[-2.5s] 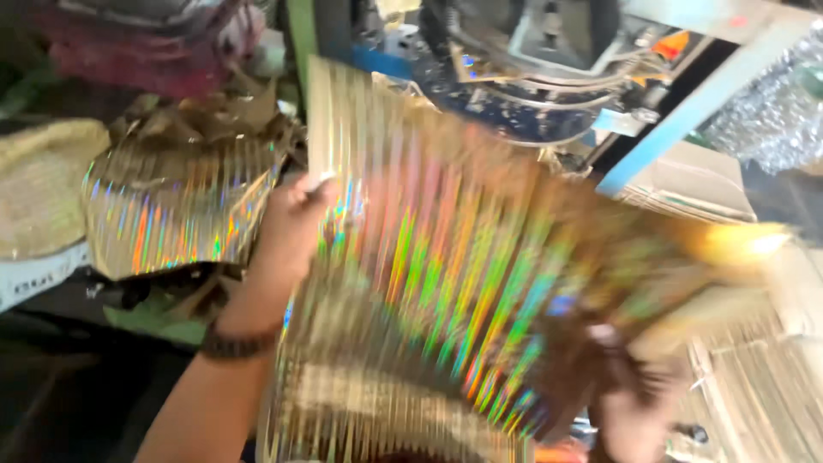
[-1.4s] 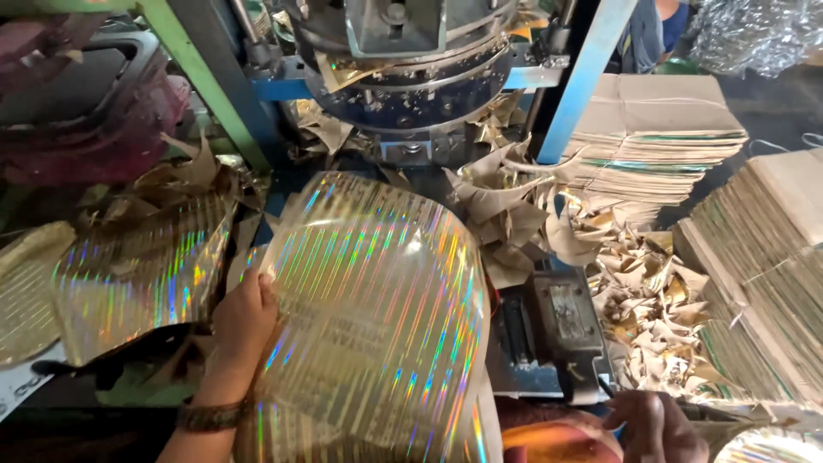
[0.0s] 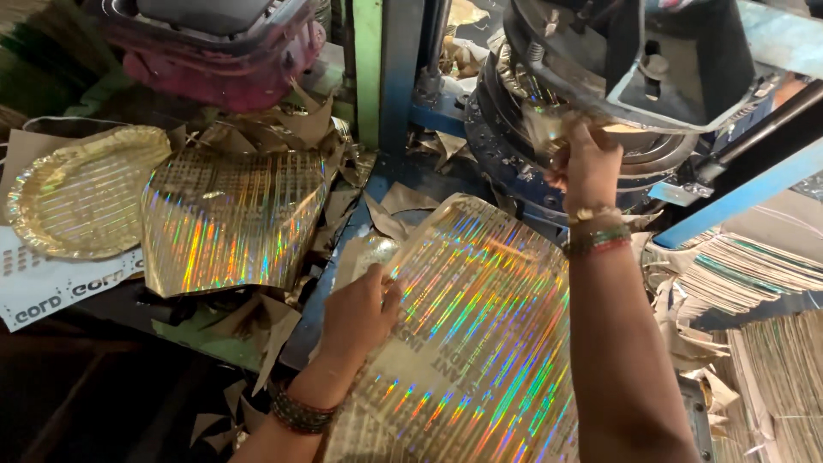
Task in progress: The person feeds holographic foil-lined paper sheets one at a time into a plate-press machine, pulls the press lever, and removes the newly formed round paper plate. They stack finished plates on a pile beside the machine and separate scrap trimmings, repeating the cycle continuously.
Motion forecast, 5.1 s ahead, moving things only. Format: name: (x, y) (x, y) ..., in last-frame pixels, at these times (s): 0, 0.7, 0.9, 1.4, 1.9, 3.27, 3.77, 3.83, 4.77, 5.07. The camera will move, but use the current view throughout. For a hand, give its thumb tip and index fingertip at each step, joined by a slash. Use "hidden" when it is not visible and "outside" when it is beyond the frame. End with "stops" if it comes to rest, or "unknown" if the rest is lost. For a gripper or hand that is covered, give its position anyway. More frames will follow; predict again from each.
holographic gold foil sheet: (469, 341) (483, 329) (479, 328) (369, 331) (498, 317) (578, 263) (578, 131) (582, 135) hidden hidden
round gold foil paper plate: (553, 103) (575, 98) (573, 110) (511, 343) hidden (533, 409) (533, 409) (533, 409) (516, 403) (571, 448)
foil paper scrap trimming: hidden hidden hidden (501, 203) hidden hidden (615, 343) (615, 343) (615, 343) (557, 259)
left hand: (402, 285)/(385, 283) (402, 283)/(386, 283) (401, 281)/(386, 283) (345, 276)/(339, 277) (333, 282)/(331, 287) (436, 242)/(436, 250) (494, 114)/(490, 110) (497, 110)/(492, 105) (486, 283)/(488, 267) (553, 332)/(573, 337)
right hand: (572, 118)/(566, 145) (627, 159)/(629, 130) (628, 152)/(629, 134) (475, 431)/(464, 419) (659, 399)/(611, 368) (737, 431)/(751, 388) unknown

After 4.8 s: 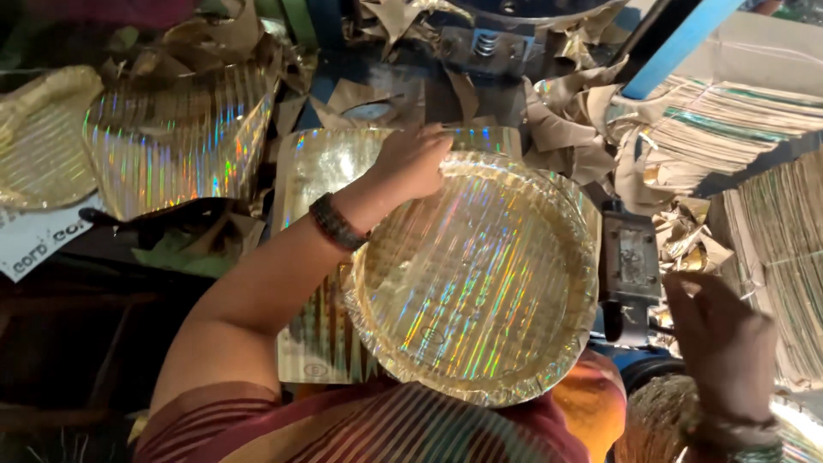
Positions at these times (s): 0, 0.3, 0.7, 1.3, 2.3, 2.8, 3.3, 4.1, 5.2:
round gold foil paper plate: (472, 277) (494, 291) (501, 312) (436, 283) (571, 295) outside outside (769, 432) (769, 432)
holographic gold foil sheet: (328, 283) (328, 283) (328, 283) (328, 283) (328, 283) (328, 283) (328, 283) (404, 252) (377, 274)
foil paper scrap trimming: (581, 206) (497, 125) (525, 153) hidden hidden hidden hidden hidden hidden
left hand: (442, 172)/(441, 155) (480, 192)/(497, 191) (510, 260)/(510, 242) (432, 179)/(426, 138) (615, 24)/(598, 25) (593, 139)/(609, 94) (589, 169)/(607, 123) (382, 172)/(364, 129) (360, 171)/(351, 161)
right hand: (675, 290)/(680, 297) (640, 209)/(639, 177) (573, 209)/(561, 196) unknown

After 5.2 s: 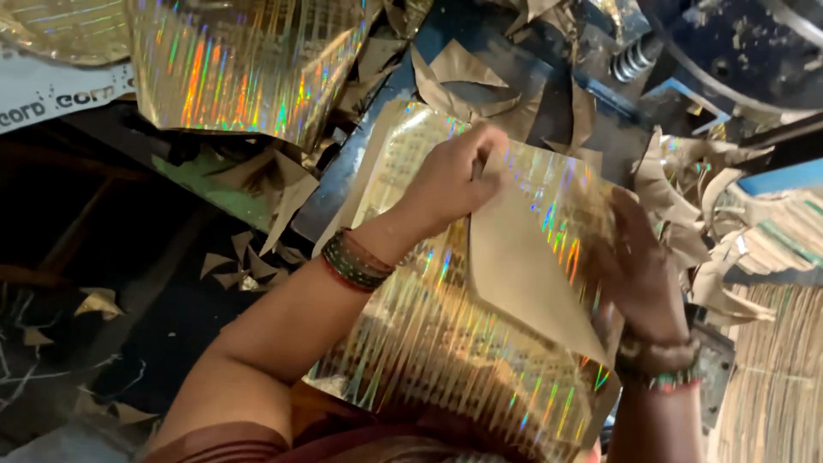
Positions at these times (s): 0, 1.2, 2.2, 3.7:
holographic gold foil sheet: (469, 283) (469, 277) (620, 151) (538, 267)
left hand: (509, 171)/(497, 151) (494, 175)/(511, 182) (450, 101)/(446, 117) (447, 163)/(427, 135)
right hand: (593, 243)/(612, 205) (601, 308)/(636, 220) (787, 422)/outside (722, 420)/(712, 398)

